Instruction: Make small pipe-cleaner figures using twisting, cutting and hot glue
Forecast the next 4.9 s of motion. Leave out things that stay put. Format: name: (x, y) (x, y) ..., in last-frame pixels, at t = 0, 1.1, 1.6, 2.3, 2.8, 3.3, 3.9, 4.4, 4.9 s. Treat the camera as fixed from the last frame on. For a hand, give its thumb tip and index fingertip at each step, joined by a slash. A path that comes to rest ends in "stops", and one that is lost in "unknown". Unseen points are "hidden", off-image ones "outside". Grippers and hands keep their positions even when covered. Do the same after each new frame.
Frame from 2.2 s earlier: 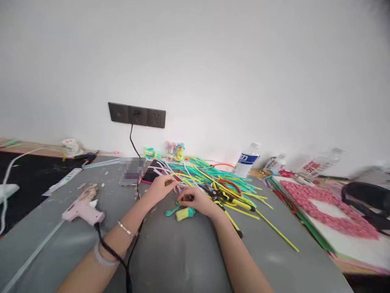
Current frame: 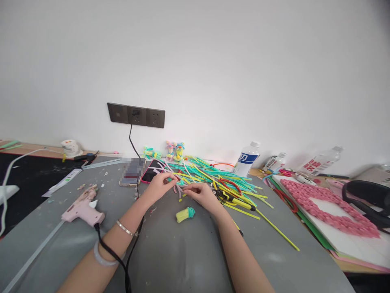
short curled teal pipe cleaner: (181, 184) (172, 207) stops
yellow pipe cleaner: hidden (182, 180) (183, 178) (184, 179) (181, 176) (179, 174) (177, 174) (175, 174) (174, 174)
left hand: (179, 180)/(177, 185) (184, 190)/(184, 191) (183, 184)/(182, 187) (186, 189)/(184, 191) (184, 181)/(184, 184) (187, 186)/(184, 187) (187, 187)/(183, 188) (186, 184)/(181, 187) (187, 187)/(182, 192)
right hand: (183, 191)/(184, 194) (184, 186)/(186, 186) (186, 185)/(187, 184) (189, 184)/(188, 186) (188, 184)/(189, 186) (187, 185)/(188, 187) (187, 185)/(189, 187) (186, 186)/(187, 188) (187, 188)/(188, 191)

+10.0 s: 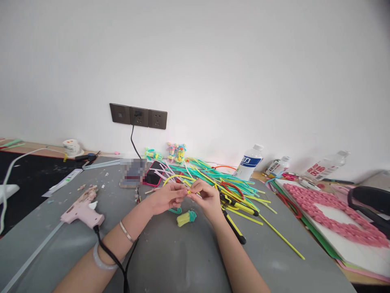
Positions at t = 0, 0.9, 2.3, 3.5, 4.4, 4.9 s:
right hand: (188, 195)/(192, 197) (187, 191)/(193, 196) (186, 189)/(187, 191) (185, 192)/(187, 196) (188, 189)/(183, 187) (186, 191)/(185, 191)

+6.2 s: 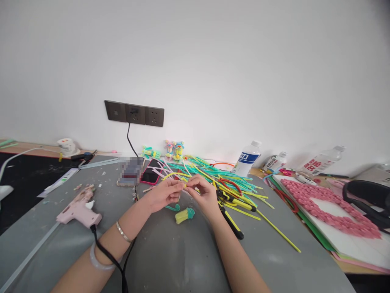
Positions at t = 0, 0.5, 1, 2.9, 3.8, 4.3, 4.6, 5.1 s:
pink hot glue gun: (78, 211) (78, 211) (78, 211) (191, 197) (202, 209) (196, 205) stops
left hand: (187, 184)/(180, 191) (185, 184)/(180, 189) (179, 173)/(178, 182) unknown
right hand: (186, 187)/(188, 189) (185, 187)/(184, 187) (183, 191)/(181, 193) (196, 198)/(181, 200) (205, 209)/(199, 222) (198, 206)/(201, 222) stops

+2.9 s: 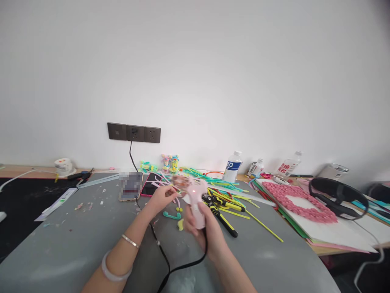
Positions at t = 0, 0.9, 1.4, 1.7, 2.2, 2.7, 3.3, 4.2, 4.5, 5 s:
pink hot glue gun: (194, 198) (202, 211) (197, 209) (195, 207) (198, 207) (196, 206) (196, 206) (205, 203) (203, 202) (188, 204)
right hand: (197, 200)/(185, 204) (204, 211)/(200, 225) (198, 210)/(202, 225) (197, 209)/(202, 225) (199, 208)/(200, 224) (196, 210)/(196, 224) (197, 210)/(197, 225) (207, 205)/(200, 215) (205, 202)/(202, 215) (188, 203)/(187, 218)

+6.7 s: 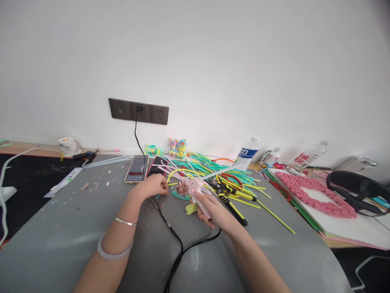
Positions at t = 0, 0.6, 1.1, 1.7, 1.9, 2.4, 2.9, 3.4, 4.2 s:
right hand: (194, 190)/(193, 204) (193, 191)/(191, 205) (192, 192)/(192, 207) (196, 193)/(196, 208) (198, 193)/(197, 208) (198, 194)/(198, 209) (196, 194)/(197, 210) (196, 197)/(201, 214) (200, 200)/(203, 215)

